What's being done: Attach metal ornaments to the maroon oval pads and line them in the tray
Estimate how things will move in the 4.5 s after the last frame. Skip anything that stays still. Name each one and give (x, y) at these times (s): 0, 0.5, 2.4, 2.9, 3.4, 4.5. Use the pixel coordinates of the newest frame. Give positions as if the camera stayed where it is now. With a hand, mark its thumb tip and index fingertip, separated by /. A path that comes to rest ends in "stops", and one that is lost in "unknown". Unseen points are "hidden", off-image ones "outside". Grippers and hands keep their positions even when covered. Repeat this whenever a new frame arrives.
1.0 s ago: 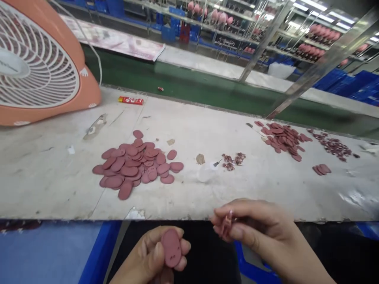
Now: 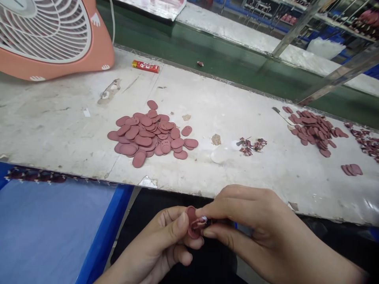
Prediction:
maroon oval pad: (192, 222) (191, 218) hidden hidden (165, 232) (175, 214)
small metal ornament: (200, 222) (197, 216) hidden hidden hidden (179, 210)
right hand: (210, 227)/(198, 232) (205, 223)/(192, 224) unknown

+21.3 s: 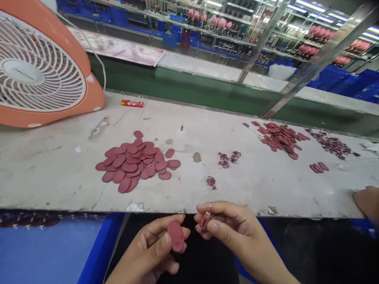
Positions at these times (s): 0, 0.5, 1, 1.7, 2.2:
maroon oval pad: (176, 236) (180, 246) (185, 250) (186, 245) (188, 242)
small metal ornament: (205, 219) (198, 238) (190, 237) (187, 239) (186, 239)
left hand: (175, 228)/(181, 218) (178, 240)/(185, 229) (181, 241)/(189, 237) (182, 238)/(189, 234) (181, 234)/(188, 232)
right hand: (207, 226)/(201, 211) (198, 244)/(191, 231) (191, 251)/(190, 241) (189, 250)/(188, 245) (187, 249)/(190, 247)

